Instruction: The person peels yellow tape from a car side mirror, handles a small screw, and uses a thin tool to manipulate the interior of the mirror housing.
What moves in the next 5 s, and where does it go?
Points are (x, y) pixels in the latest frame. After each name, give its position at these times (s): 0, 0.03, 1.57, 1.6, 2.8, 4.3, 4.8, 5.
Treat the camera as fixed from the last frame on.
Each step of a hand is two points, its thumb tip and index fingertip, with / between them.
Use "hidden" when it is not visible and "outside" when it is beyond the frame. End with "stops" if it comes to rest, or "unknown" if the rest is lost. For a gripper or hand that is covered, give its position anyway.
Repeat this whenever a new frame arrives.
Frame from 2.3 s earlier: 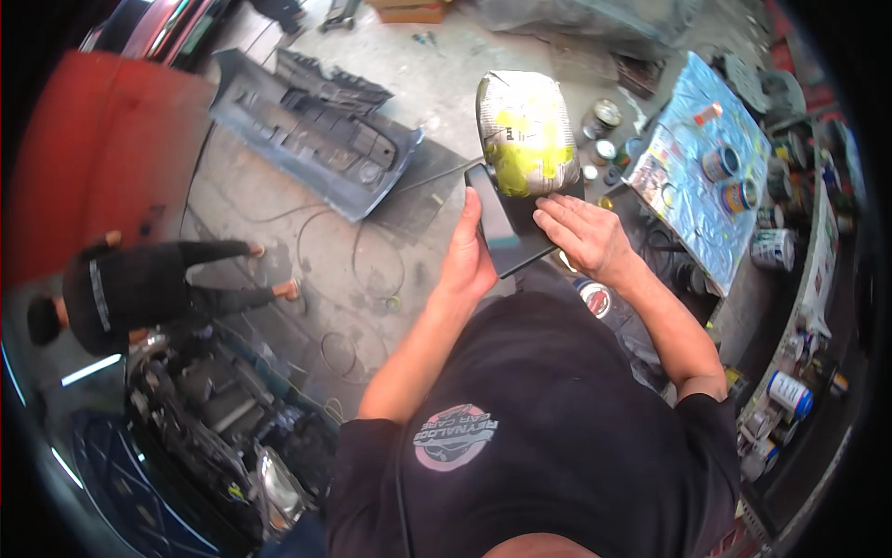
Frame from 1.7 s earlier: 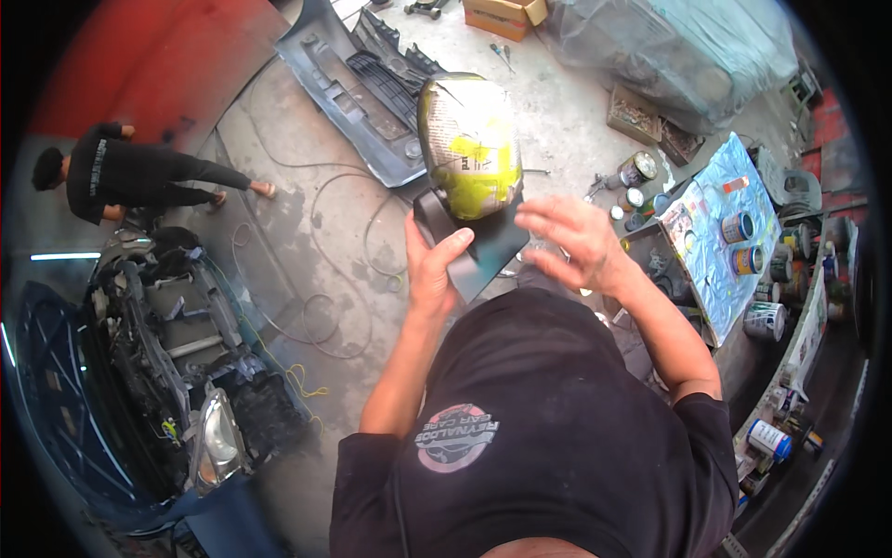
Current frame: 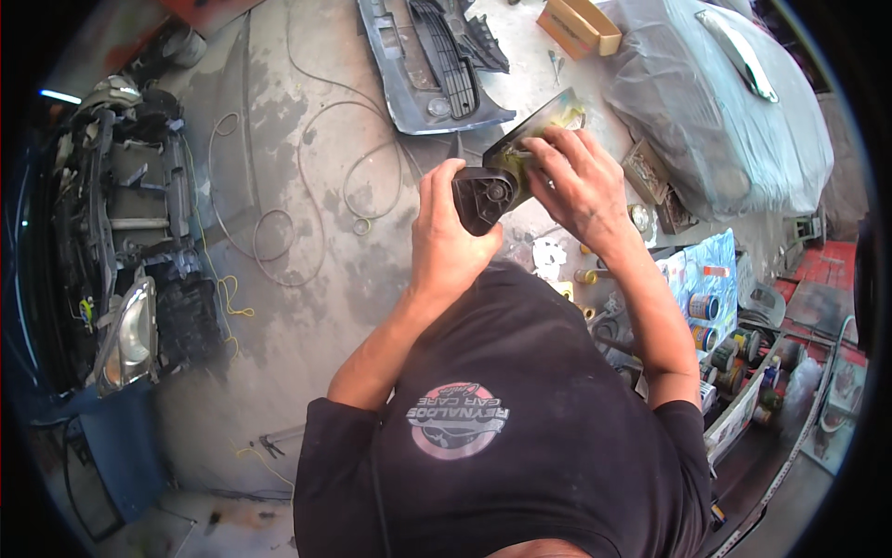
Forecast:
blue car side mirror: (513, 165) (514, 165) (501, 148) (500, 146) (520, 145) (425, 144) (449, 123) (463, 119)
masking newspaper with yellow tape: (546, 123) (548, 120) (545, 150) (545, 149) (577, 156) (521, 199) (502, 214) (497, 219)
left hand: (493, 221)/(461, 160) (492, 221)/(461, 160) (475, 222)/(436, 172) (476, 223)/(434, 173) (502, 209)/(462, 161) (446, 219)/(450, 179) (452, 193)/(468, 171) (450, 190)/(469, 177)
right hand: (542, 171)/(541, 149) (542, 174)/(539, 151) (578, 136)/(578, 116) (579, 137)/(578, 114) (552, 194)/(546, 173) (556, 188)/(551, 180) (541, 242)/(544, 227) (529, 253)/(532, 240)

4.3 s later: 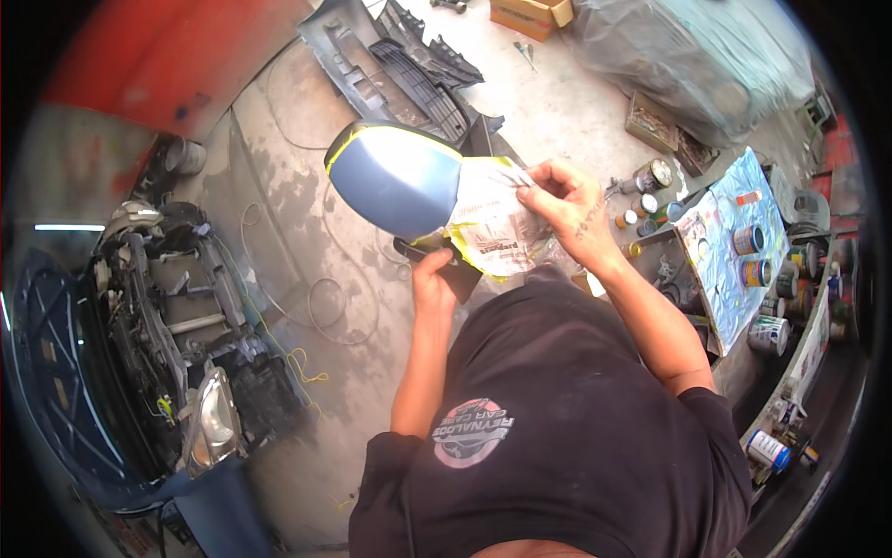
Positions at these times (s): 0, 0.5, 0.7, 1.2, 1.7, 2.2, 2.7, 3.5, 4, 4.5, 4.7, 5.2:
blue car side mirror: (407, 193) (419, 167) (431, 158) (435, 164) (461, 149) (462, 138) (469, 135) (445, 143) (431, 136) stops
masking newspaper with yellow tape: (496, 216) (478, 239) (474, 246) (462, 252) (485, 282) (491, 302) (561, 243) (511, 257) (496, 247) (488, 244) stops
left hand: (449, 254)/(442, 215) (444, 229)/(455, 202) (442, 226)/(458, 207) (437, 227)/(454, 219) (471, 220)/(471, 199) (476, 208)/(454, 179) (475, 208)/(422, 181) (467, 211)/(414, 193) (449, 209)/(382, 199) (439, 200)/(372, 193) stops
right hand: (523, 193)/(520, 186) (525, 251)/(520, 237) (516, 265)/(511, 254) (497, 295)/(489, 287) (520, 300)/(515, 293) (503, 287)/(525, 287) (559, 163)/(581, 164) (497, 193)/(495, 184) (472, 181)/(470, 188) (463, 177)/(462, 179) (460, 177)/(459, 181) (464, 169)/(459, 174)

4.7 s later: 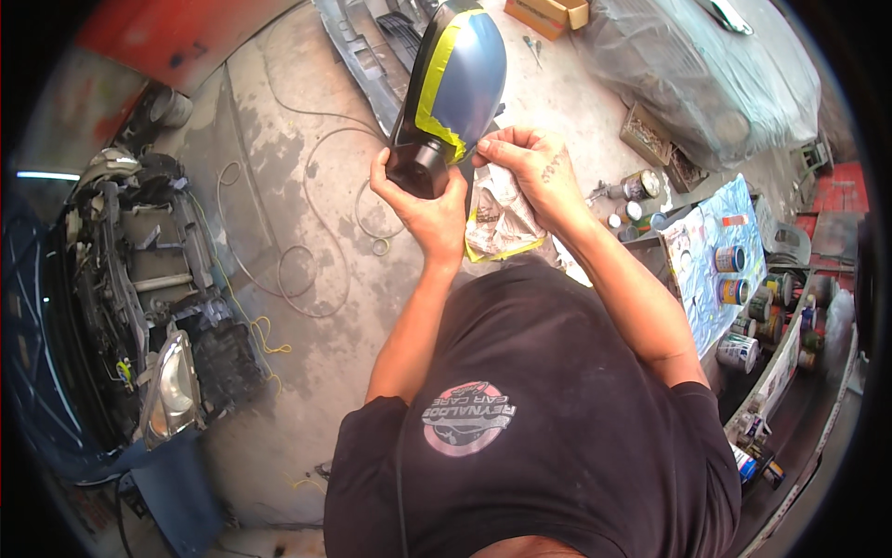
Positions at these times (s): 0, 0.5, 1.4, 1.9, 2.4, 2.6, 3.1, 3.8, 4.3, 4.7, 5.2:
blue car side mirror: (452, 95) (456, 92) (450, 96) (434, 98) (437, 105) (440, 107) (439, 102) (434, 92) (426, 86) (419, 83) (451, 122)
masking newspaper with yellow tape: (500, 216) (499, 212) (493, 208) (488, 212) (493, 242) (498, 251) (540, 245) (539, 226) (546, 208) (556, 181) (622, 122)
left hand: (453, 166)/(388, 149) (459, 165)/(392, 147) (455, 164)/(388, 149) (450, 168)/(386, 153) (436, 159)/(407, 147) (429, 155)/(418, 142) (432, 153)/(434, 134) (443, 153)/(439, 129) (452, 155)/(449, 128) (457, 156)/(452, 127) (459, 201)/(456, 156)
right hand: (485, 144)/(481, 148) (489, 138)/(481, 141) (483, 135)/(476, 142) (471, 137)/(470, 147) (480, 175)/(481, 179) (476, 186)/(484, 184) (503, 167)/(511, 162) (489, 145)/(496, 146) (496, 126)/(504, 128) (498, 103)/(515, 104) (535, 50)/(555, 42)

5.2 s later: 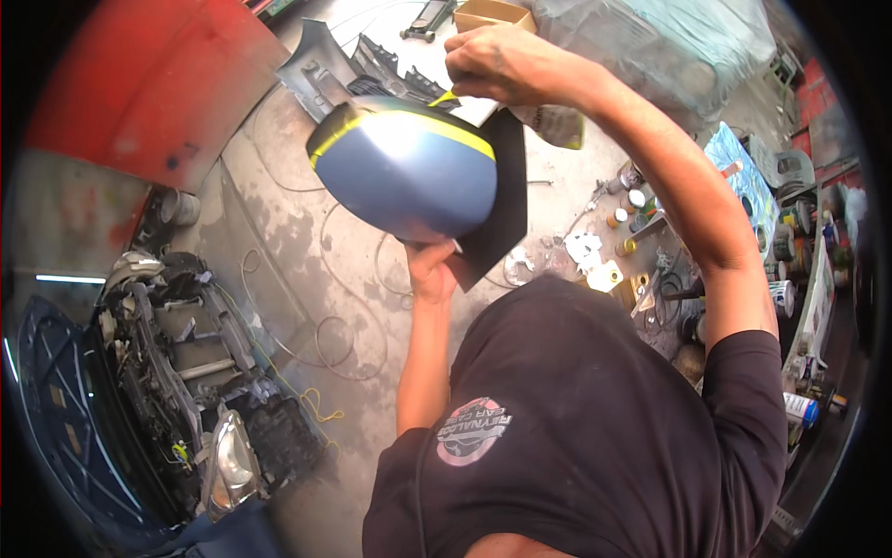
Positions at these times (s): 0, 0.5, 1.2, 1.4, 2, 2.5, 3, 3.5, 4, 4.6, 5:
blue car side mirror: (418, 179) (491, 210) (447, 211) (432, 209) (437, 209) (480, 222) (490, 236) (458, 219) (425, 210) (427, 200) (426, 197)
masking newspaper with yellow tape: (557, 126) (608, 122) (555, 224) (544, 228) (528, 229) (545, 190) (566, 166) (579, 227) (557, 271) (551, 287) (579, 276)
left hand: (445, 245)/(432, 207) (444, 257)/(415, 207) (439, 246)/(428, 211) (431, 244)/(427, 212) (434, 242)/(437, 226) (440, 265)/(444, 259) (446, 279)/(438, 262) (427, 267)/(394, 238) (425, 266)/(386, 245) (432, 256)/(396, 231) (431, 256)/(406, 230)
right hand: (458, 93)/(473, 78) (589, 32)/(564, 37) (456, 196)/(461, 185) (446, 203)/(457, 197) (451, 182)/(461, 188) (493, 140)/(499, 151) (523, 112)/(522, 112) (578, 157)/(570, 174) (560, 257)/(550, 255) (569, 300)/(554, 290) (582, 272)/(586, 293)

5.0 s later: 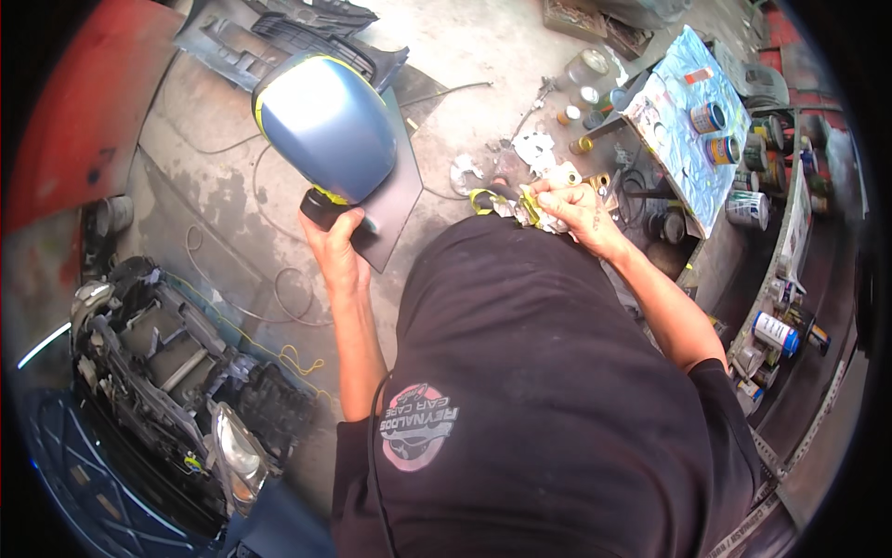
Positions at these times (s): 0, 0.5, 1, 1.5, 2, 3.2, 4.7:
blue car side mirror: (337, 142) (347, 128) (346, 126) (301, 154) (320, 165) (310, 162) (311, 128)
masking newspaper with yellow tape: (537, 206) (506, 203) (445, 158) (411, 182) (441, 214) (437, 177) (481, 172)
left hand: (357, 211)/(323, 186) (372, 190)/(380, 155) (390, 187)/(410, 145) (356, 202)/(369, 158) (375, 227)/(385, 168) (371, 226)/(379, 169) (362, 180)/(325, 164)
right hand: (540, 203)/(547, 223) (502, 181)/(502, 188) (441, 152)/(440, 132) (481, 165)/(475, 176) (439, 178)/(462, 196) (449, 165)/(422, 143) (456, 164)/(452, 157)

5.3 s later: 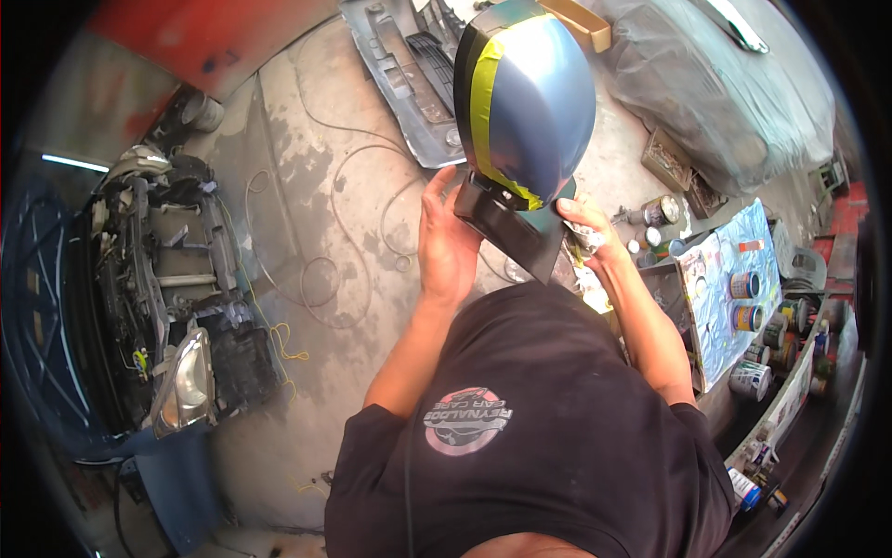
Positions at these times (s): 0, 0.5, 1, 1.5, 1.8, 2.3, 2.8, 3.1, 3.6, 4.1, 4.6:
blue car side mirror: (524, 126) (476, 138) (477, 130) (463, 126) (449, 116) (455, 115) (446, 116) (443, 115) (449, 111) (449, 116) (433, 126)
masking newspaper with yellow tape: (581, 240) (583, 222) (569, 204) (535, 204) (533, 201) (529, 199) (523, 198) (519, 193) (519, 189) (525, 193) (533, 213)
left hand: (438, 197)/(465, 167) (458, 192)/(508, 185) (454, 178)/(498, 169) (449, 179)/(461, 163) (446, 180)/(431, 158) (456, 182)/(421, 154) (451, 181)/(416, 157) (448, 182)/(408, 158) (452, 180)/(414, 153) (449, 182)/(417, 155) (426, 182)/(445, 161)
right hand: (555, 193)/(545, 204) (547, 192)/(552, 204) (547, 175)/(553, 188) (518, 171)/(514, 170) (508, 160)/(507, 162) (511, 161)/(511, 166) (504, 160)/(499, 162) (501, 159)/(495, 163) (500, 152)/(498, 162) (503, 158)/(497, 166) (506, 180)/(509, 187)

